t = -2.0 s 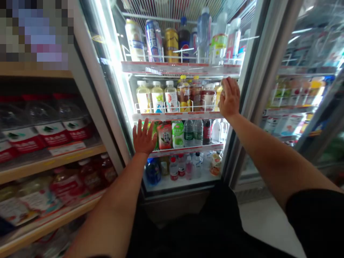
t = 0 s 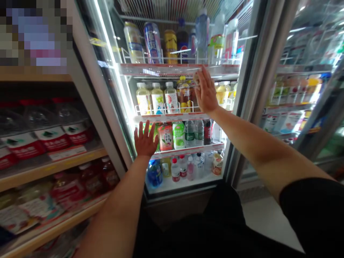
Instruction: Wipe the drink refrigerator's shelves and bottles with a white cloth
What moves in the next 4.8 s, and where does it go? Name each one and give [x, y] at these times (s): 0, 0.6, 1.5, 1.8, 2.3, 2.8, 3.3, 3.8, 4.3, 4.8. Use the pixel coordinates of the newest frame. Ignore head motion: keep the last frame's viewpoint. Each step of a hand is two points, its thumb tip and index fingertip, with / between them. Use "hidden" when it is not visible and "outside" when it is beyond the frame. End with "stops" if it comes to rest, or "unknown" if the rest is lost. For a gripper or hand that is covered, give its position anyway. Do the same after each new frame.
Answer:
crumpled white cloth: [198, 80] [185, 83] [189, 75] [202, 76] [190, 74] [173, 80] [170, 70] [152, 70] [158, 80] [150, 83]
left hand: [157, 135]/[154, 124] [157, 135]/[155, 124] [157, 135]/[154, 124] [156, 135]/[154, 124] [157, 135]/[154, 124] [182, 104]/[181, 85] [178, 88]/[180, 72] [166, 89]/[164, 69] [165, 93]/[163, 78] [156, 97]/[155, 81]
right hand: [196, 92]/[194, 75] [187, 92]/[179, 76] [190, 82]/[180, 67] [203, 83]/[197, 66] [183, 84]/[187, 62] [176, 84]/[171, 70] [202, 101]/[203, 81] [199, 101]/[203, 83] stops

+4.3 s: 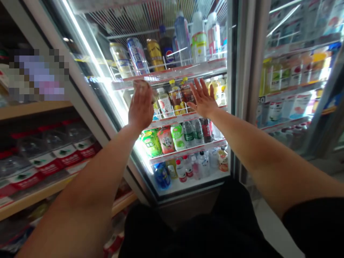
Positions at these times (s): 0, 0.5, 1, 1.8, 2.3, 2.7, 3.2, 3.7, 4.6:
crumpled white cloth: [143, 90] [137, 95] [115, 85] [138, 94] [131, 81] [148, 82] [128, 77] [127, 80] [131, 80]
left hand: [152, 102]/[149, 88] [145, 107]/[142, 91] [132, 98]/[120, 82] [144, 107]/[148, 94] [144, 98]/[142, 82] [153, 97]/[155, 82] [145, 94]/[139, 76] [145, 95]/[140, 78] [148, 94]/[145, 82]

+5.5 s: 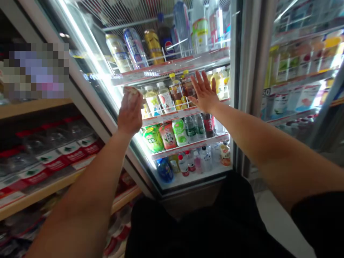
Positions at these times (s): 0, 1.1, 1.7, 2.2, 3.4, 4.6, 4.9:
crumpled white cloth: [133, 97] [158, 86] [189, 65] [199, 73] [231, 71] [225, 105] [224, 109]
left hand: [139, 106]/[137, 94] [152, 116]/[144, 101] stops
right hand: [190, 97]/[190, 76] [169, 96]/[158, 85] [194, 79]/[187, 64] [207, 85]/[198, 70] [224, 86]/[232, 67] [223, 115]/[225, 99] [222, 116]/[225, 100]

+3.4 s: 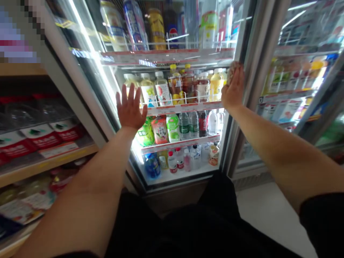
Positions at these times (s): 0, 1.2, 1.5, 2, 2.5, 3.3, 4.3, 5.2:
crumpled white cloth: [233, 73] [223, 107] [221, 111] [207, 97] [177, 90] [148, 89] [131, 86] [155, 104]
left hand: [149, 106]/[140, 88] [147, 107]/[140, 88] [147, 107]/[140, 88] [146, 106]/[140, 88] [145, 106]/[139, 89] [168, 111]/[169, 92] [144, 99]/[149, 85] [161, 109]/[164, 102]
right hand: [224, 88]/[235, 69] [219, 116]/[224, 100] [218, 117]/[223, 102] [206, 105]/[207, 87] [181, 104]/[174, 86] [163, 98]/[157, 78] [189, 96]/[194, 77] [190, 97]/[194, 76]

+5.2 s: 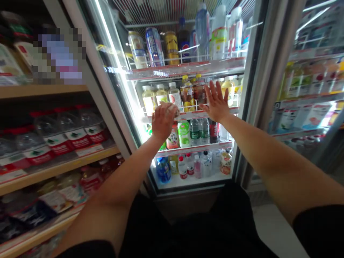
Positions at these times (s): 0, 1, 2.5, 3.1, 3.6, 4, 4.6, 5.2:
crumpled white cloth: [169, 111] [182, 129] [173, 114] [189, 107] [191, 108] [198, 101] [214, 93] [212, 92]
left hand: [174, 116]/[177, 109] [183, 131]/[189, 128] [165, 124]/[172, 112] [166, 116]/[166, 102] [168, 116]/[166, 102] stops
right hand: [201, 104]/[205, 85] [200, 105]/[205, 85] [181, 120]/[170, 110] [193, 112]/[184, 102] [198, 110]/[188, 104] [203, 104]/[194, 93] [216, 99]/[211, 86] [215, 98]/[212, 83]

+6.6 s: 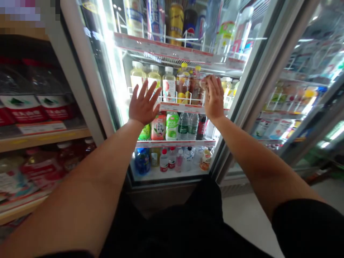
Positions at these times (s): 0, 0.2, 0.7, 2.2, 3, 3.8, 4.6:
crumpled white cloth: [207, 84] [206, 95] [217, 92] [180, 80] [173, 80] [158, 81] [164, 94]
left hand: [160, 106]/[161, 89] [160, 106]/[161, 89] [160, 106]/[161, 89] [160, 107]/[162, 89] [160, 106]/[162, 89] [160, 108]/[160, 93] [161, 103]/[163, 97]
right hand: [207, 95]/[203, 82] [210, 102]/[205, 91] [217, 102]/[216, 88] [186, 90]/[176, 75] [179, 91]/[170, 74] [160, 96]/[155, 72] [187, 100]/[188, 83]

